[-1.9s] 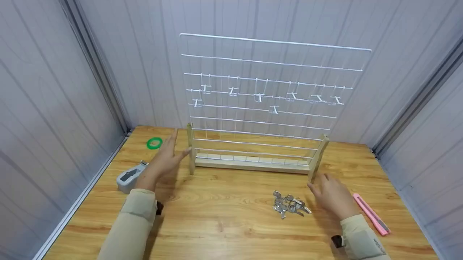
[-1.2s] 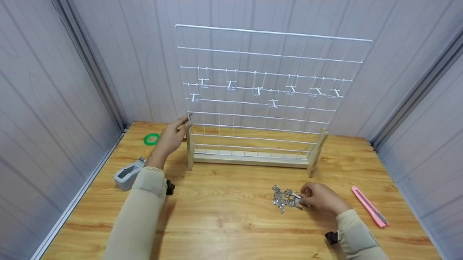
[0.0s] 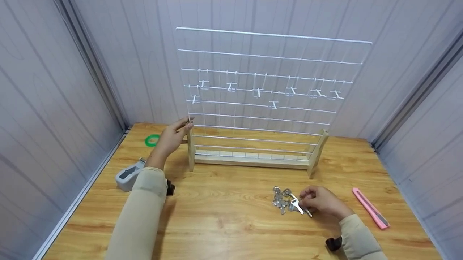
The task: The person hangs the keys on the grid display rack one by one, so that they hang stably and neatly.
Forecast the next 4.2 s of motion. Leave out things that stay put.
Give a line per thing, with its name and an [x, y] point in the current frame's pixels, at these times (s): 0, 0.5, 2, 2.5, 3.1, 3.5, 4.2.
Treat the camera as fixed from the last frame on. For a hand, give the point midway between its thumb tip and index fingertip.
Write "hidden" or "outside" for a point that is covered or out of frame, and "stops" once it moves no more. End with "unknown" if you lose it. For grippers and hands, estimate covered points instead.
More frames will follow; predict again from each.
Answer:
silver key on a ring: [305, 207] [297, 203] [199, 121] [194, 111] [195, 107] stops
right hand: [298, 200] [293, 193] [197, 110] [192, 101] [204, 108] [242, 121] [295, 156]

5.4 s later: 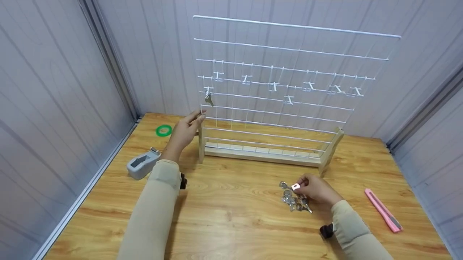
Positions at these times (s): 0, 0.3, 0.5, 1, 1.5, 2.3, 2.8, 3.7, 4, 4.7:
silver key on a ring: [296, 188] [293, 189] [293, 189] [292, 188] [288, 179] [265, 156] [248, 132] [219, 90] [213, 85] [217, 85]
right hand: [293, 188] [294, 188] [293, 186] [291, 187] [286, 176] [262, 149] [245, 126] [217, 87] [215, 82] [217, 85]

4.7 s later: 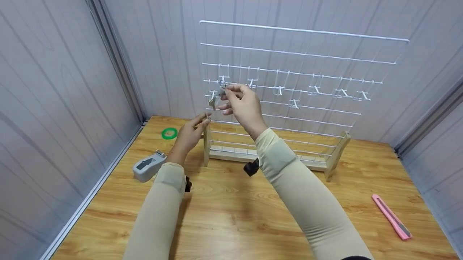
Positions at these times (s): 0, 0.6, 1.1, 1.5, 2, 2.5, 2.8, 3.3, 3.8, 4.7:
silver key on a ring: [288, 190] [288, 190] [288, 190] [288, 190] [288, 190] [287, 190] [287, 191] [285, 191] [282, 184] [269, 162]
right hand: [223, 89] [242, 108] [283, 145] [294, 171] [288, 188] [286, 191] [286, 191] [286, 188] [282, 180] [268, 154]

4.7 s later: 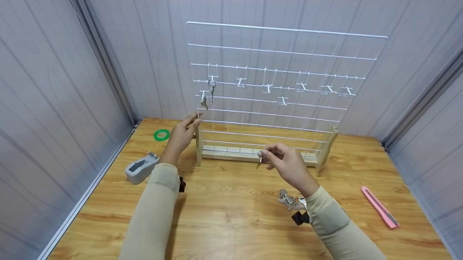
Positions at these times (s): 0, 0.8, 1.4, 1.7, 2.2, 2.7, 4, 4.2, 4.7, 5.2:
silver key on a ring: [260, 159] [242, 116] [237, 94] [239, 93] stops
right hand: [259, 151] [241, 104] [237, 82] [239, 82] [239, 87] [246, 94] [284, 190] [282, 192] stops

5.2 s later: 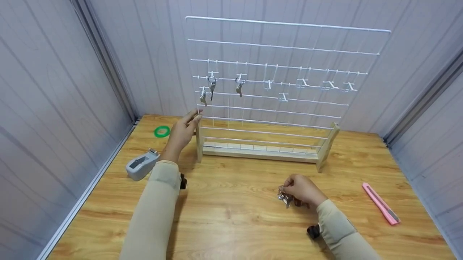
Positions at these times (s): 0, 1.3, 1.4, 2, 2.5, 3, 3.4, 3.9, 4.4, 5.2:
silver key on a ring: [283, 191] [278, 186] [277, 186] [277, 183] [274, 180] [274, 173] [274, 164] [270, 137] [271, 116] [268, 95]
right hand: [280, 188] [279, 182] [279, 182] [278, 180] [276, 176] [274, 169] [273, 158] [271, 130] [273, 107] [269, 86]

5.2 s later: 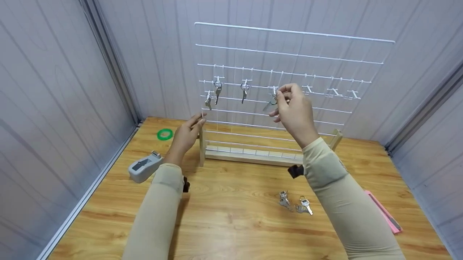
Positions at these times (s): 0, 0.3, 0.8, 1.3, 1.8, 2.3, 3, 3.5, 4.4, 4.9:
silver key on a ring: [284, 196] [284, 196] [284, 196] [284, 196] [284, 196] [283, 197] [282, 198] [281, 195] [278, 193] [274, 185]
right hand: [274, 92] [274, 92] [287, 94] [305, 130] [287, 180] [282, 196] [280, 196] [280, 192] [273, 189] [267, 177]

